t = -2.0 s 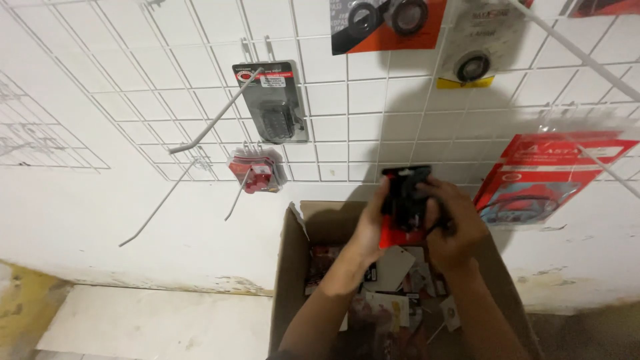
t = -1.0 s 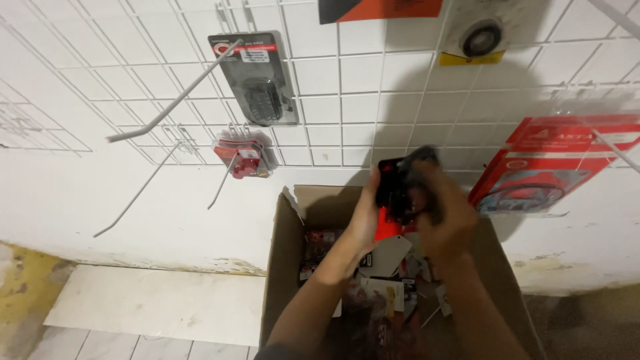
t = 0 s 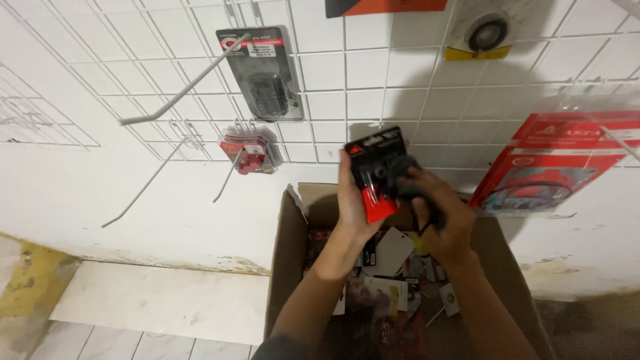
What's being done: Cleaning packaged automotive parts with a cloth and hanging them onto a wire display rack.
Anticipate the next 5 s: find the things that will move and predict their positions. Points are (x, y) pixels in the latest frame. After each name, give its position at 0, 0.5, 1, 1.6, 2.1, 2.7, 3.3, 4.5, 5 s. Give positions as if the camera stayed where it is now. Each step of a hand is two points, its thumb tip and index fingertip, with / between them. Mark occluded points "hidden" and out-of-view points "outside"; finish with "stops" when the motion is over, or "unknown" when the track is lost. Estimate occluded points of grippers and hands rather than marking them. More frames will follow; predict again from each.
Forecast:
black and red blister pack of parts: (378, 175) (369, 170) (392, 179) (393, 178) (383, 166) (399, 174) (413, 167) (426, 166) (415, 165)
dark gray and yellow cloth: (410, 185) (415, 193) (427, 186) (406, 185) (391, 203) (441, 201) (434, 183) (397, 179) (398, 181)
left hand: (337, 136)/(388, 139) (318, 148)/(369, 133) (358, 147)/(403, 151) (368, 152)/(401, 165) (362, 136)/(397, 146) (387, 156)/(401, 156) (403, 162)/(415, 127) (376, 176)/(399, 178) (391, 173)/(407, 145)
right hand: (413, 197)/(408, 181) (406, 206)/(409, 198) (424, 183)/(420, 173) (412, 197)/(403, 177) (377, 218)/(381, 209) (474, 165)/(482, 166) (414, 193)/(436, 165) (395, 192)/(401, 162) (391, 200)/(394, 167)

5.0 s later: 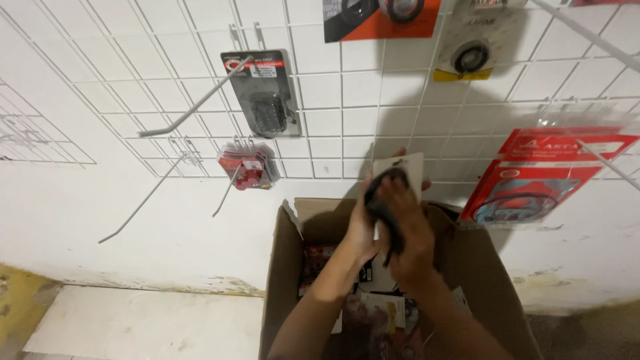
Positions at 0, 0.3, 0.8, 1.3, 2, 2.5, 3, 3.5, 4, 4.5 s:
black and red blister pack of parts: (400, 188) (398, 190) (382, 184) (370, 182) (370, 181) (353, 186) (391, 204) (383, 201) (386, 200) (379, 190)
dark gray and yellow cloth: (384, 203) (387, 210) (377, 213) (376, 215) (370, 231) (391, 210) (389, 194) (385, 183) (393, 199) (375, 216)
left hand: (378, 196)/(393, 169) (372, 180)/(403, 182) (344, 172)/(380, 153) (334, 170)/(370, 149) (330, 169)/(367, 146) (309, 162)/(354, 148) (358, 174)/(396, 172) (359, 176)/(390, 177) (363, 162)/(393, 165) (350, 180)/(383, 155)
right hand: (378, 222)/(380, 191) (383, 225)/(381, 198) (374, 228)/(373, 203) (371, 239)/(369, 212) (372, 257)/(365, 232) (386, 243)/(381, 212) (380, 209)/(376, 185) (380, 196)/(375, 176) (393, 217)/(389, 188) (370, 232)/(379, 210)

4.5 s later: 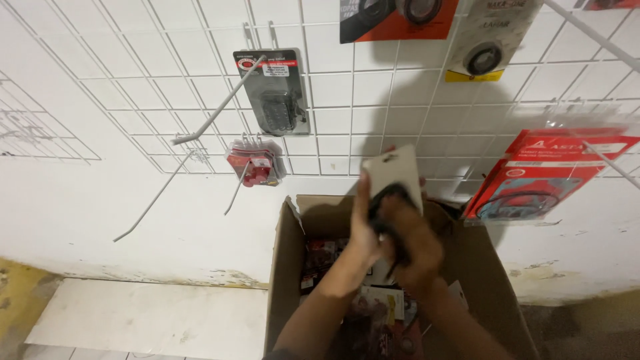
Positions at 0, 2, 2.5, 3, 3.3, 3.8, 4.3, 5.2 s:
black and red blister pack of parts: (393, 185) (378, 186) (363, 174) (392, 203) (395, 198) (396, 208) (401, 189) (410, 190)
dark gray and yellow cloth: (388, 212) (392, 241) (375, 217) (417, 198) (423, 193) (408, 189) (391, 209) (458, 215)
left hand: (363, 175)/(397, 148) (371, 198)/(368, 203) (359, 186)/(375, 178) (377, 174)/(383, 175) (375, 173)/(384, 167) (376, 180)/(394, 176) (368, 177)/(396, 172) (408, 192)/(400, 171)

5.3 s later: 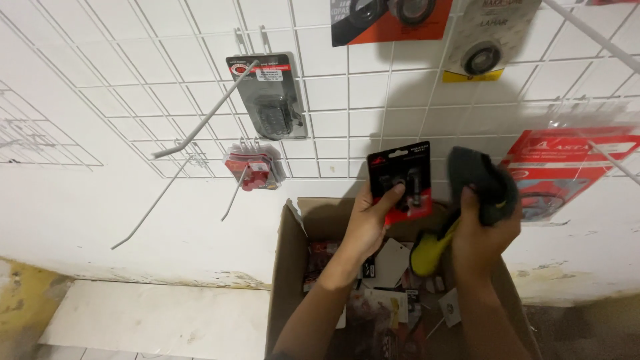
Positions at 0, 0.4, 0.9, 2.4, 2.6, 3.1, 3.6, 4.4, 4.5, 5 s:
black and red blister pack of parts: (402, 182) (406, 185) (373, 165) outside hidden hidden hidden outside outside outside
dark gray and yellow cloth: (475, 195) (417, 197) (413, 273) hidden hidden hidden hidden hidden hidden hidden
left hand: (403, 188)/(397, 165) (390, 167)/(392, 171) (347, 158)/(361, 145) unknown
right hand: (455, 189)/(489, 174) (419, 212)/(414, 190) (382, 249)/(380, 227) unknown

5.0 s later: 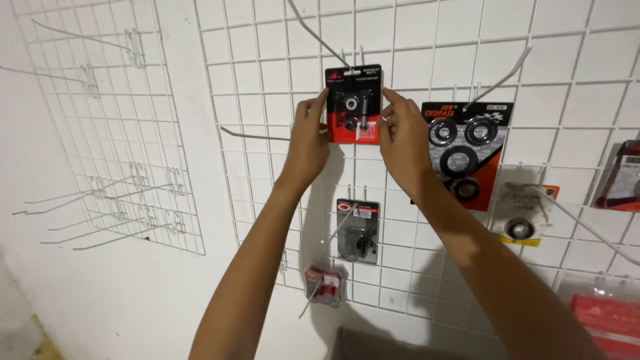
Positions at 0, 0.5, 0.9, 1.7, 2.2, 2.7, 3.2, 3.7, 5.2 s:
black and red blister pack of parts: (354, 104) (353, 145) hidden hidden hidden hidden hidden hidden hidden
dark gray and yellow cloth: hidden outside outside outside outside outside (459, 345) outside (464, 357)
small red and clear parts packet: hidden hidden hidden outside outside outside (448, 323) (437, 358) outside
left hand: (322, 133)/(327, 87) (312, 345)/(295, 302) outside outside outside outside (430, 287)/(461, 299) (428, 322)/(451, 335) (415, 354)/(436, 359)
right hand: (383, 122)/(385, 94) (413, 279)/(420, 281) outside outside outside outside/(457, 357) outside/(445, 348) outside outside/(444, 359)

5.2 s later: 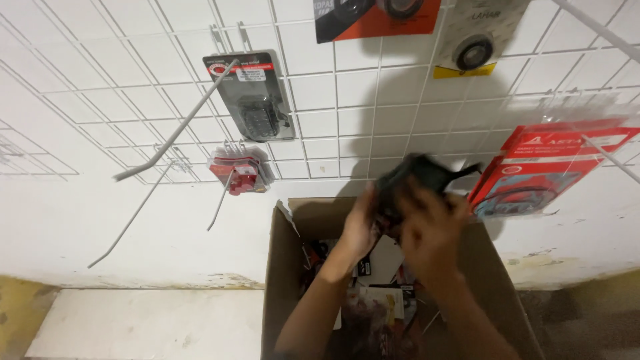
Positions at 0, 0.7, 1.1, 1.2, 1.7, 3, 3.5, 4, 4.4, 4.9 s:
dark gray and yellow cloth: (415, 185) (418, 176) (400, 203) (403, 200) (382, 214) (407, 201) (422, 191) (404, 201) (410, 199) (436, 186)
small red and clear parts packet: (382, 212) (383, 211) (358, 186) (361, 186) (360, 183) (378, 205) (381, 206) (381, 218) (382, 219) (388, 217)
left hand: (363, 187)/(385, 182) (365, 187)/(391, 189) (320, 156)/(366, 149) (325, 160)/(365, 149) (332, 169)/(368, 164) (375, 169)/(395, 169) (364, 180)/(389, 188) (374, 178)/(397, 177) (378, 185)/(396, 178) (379, 187)/(399, 188)
right hand: (408, 218)/(393, 198) (410, 204)/(388, 189) (402, 228)/(377, 220) (400, 229)/(382, 221) (385, 239)/(371, 231) (411, 225)/(399, 215) (414, 215)/(407, 199) (395, 225)/(390, 203) (400, 225)/(396, 205) (420, 215)/(415, 189)

